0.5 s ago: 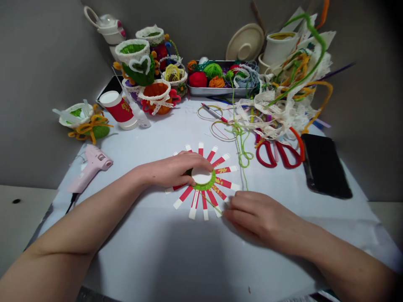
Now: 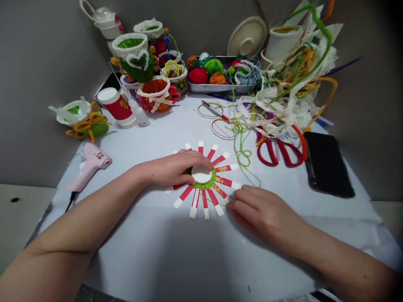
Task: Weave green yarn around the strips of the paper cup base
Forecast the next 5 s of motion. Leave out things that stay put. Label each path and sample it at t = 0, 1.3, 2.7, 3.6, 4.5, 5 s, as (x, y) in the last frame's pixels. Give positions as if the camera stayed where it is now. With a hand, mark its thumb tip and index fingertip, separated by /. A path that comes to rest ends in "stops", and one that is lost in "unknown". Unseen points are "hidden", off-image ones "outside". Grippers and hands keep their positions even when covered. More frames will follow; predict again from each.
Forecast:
left hand: (197, 178)/(213, 175) (200, 180)/(214, 172) (209, 185)/(214, 166) (202, 182)/(214, 173) (212, 195)/(217, 171) (200, 181)/(215, 173)
right hand: (232, 206)/(236, 216) (230, 200)/(225, 204) (228, 174)/(232, 180) (235, 212)/(242, 222) (231, 175)/(235, 182) (236, 195)/(229, 199)

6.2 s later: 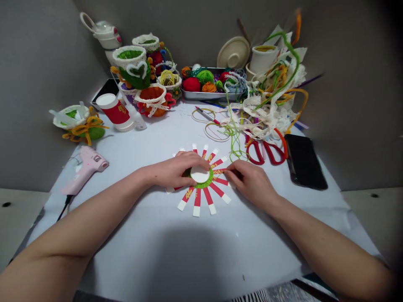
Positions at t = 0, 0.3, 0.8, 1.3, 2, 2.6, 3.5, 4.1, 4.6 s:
left hand: (198, 181)/(209, 173) (206, 188)/(212, 168) (197, 179)/(209, 170) (194, 182)/(209, 173) (195, 183)/(209, 175) (203, 195)/(211, 171) (197, 182)/(210, 173) (196, 183)/(209, 175) (204, 192)/(213, 169)
right hand: (227, 170)/(230, 176) (226, 171)/(228, 176) (233, 192)/(228, 197) (238, 206)/(234, 213) (226, 174)/(227, 180) (223, 170)/(223, 175) (235, 206)/(237, 218) (226, 177)/(228, 183) (223, 171)/(223, 176)

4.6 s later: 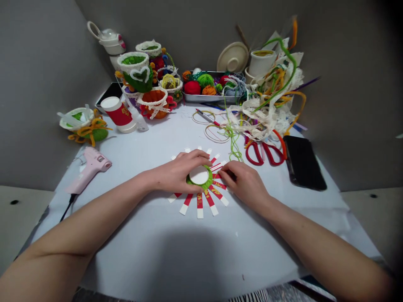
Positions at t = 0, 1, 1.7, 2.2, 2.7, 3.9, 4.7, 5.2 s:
green yarn: (234, 148) (236, 156) (234, 150) (234, 149) (236, 155) (233, 150) (236, 154) (235, 156)
left hand: (204, 191)/(212, 169) (198, 182)/(209, 172) (196, 182)/(213, 178) (204, 186)/(211, 173) (195, 178)/(211, 181) (205, 183)/(208, 181) (199, 176)/(210, 180) (197, 176)/(209, 181)
right hand: (222, 172)/(223, 177) (232, 206)/(238, 220) (226, 171)/(228, 178) (226, 172)/(226, 177) (231, 200)/(229, 208) (223, 171)/(226, 176) (230, 198)/(228, 204) (230, 194)/(233, 202)

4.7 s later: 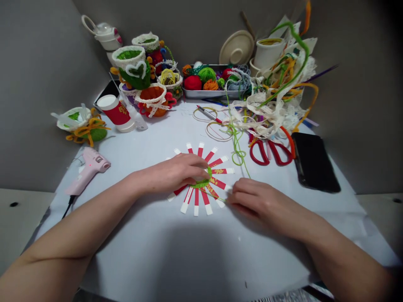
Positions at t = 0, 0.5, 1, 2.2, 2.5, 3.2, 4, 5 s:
left hand: (199, 178)/(210, 182) (197, 178)/(210, 183) (203, 185)/(211, 187) (199, 185)/(210, 179) (199, 184)/(209, 180) (204, 190)/(212, 174) (196, 181)/(209, 192) (199, 182)/(217, 179)
right hand: (232, 202)/(230, 208) (233, 197)/(236, 204) (223, 173)/(228, 181) (234, 212)/(232, 221) (239, 197)/(235, 204) (226, 175)/(228, 182) (234, 204)/(229, 210) (226, 171)/(229, 178)

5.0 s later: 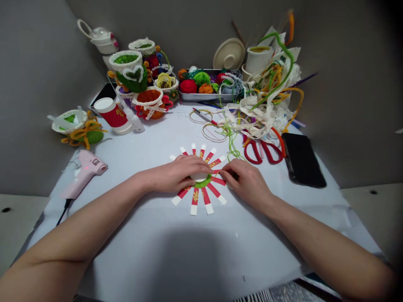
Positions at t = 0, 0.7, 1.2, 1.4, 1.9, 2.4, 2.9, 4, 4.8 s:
green yarn: (232, 148) (234, 149) (236, 154) (236, 155) (236, 153) (234, 150) (234, 150) (234, 155) (233, 149)
left hand: (198, 181)/(215, 178) (199, 179)/(213, 185) (195, 179)/(208, 191) (195, 179)/(208, 191) (198, 180)/(214, 182) (204, 188)/(216, 175) (197, 177)/(210, 184) (200, 181)/(212, 183) (206, 187)/(214, 174)
right hand: (223, 171)/(226, 177) (227, 178)/(220, 180) (234, 201)/(231, 210) (234, 204)/(236, 215) (228, 183)/(228, 189) (224, 173)/(228, 180) (226, 179)/(221, 180) (233, 190)/(230, 197) (224, 173)/(222, 177)

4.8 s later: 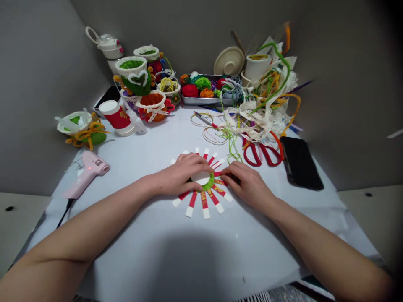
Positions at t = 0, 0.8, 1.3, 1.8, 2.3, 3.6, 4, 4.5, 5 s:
green yarn: (232, 152) (236, 160) (235, 158) (230, 138) (229, 134) (297, 202) (223, 138) (210, 137) (206, 137)
left hand: (206, 188)/(214, 176) (194, 181)/(208, 192) (197, 178)/(213, 180) (201, 187)/(214, 187) (197, 187)/(214, 185) (197, 187)/(215, 185) (198, 187)/(219, 176) (195, 147)/(196, 135) (206, 143)/(207, 137)
right hand: (223, 175)/(222, 179) (232, 207)/(235, 218) (229, 183)/(229, 188) (224, 154)/(223, 155) (229, 40)/(228, 63) outside/(376, 91) (229, 135)/(221, 134) (217, 133)/(212, 135) (215, 134)/(213, 139)

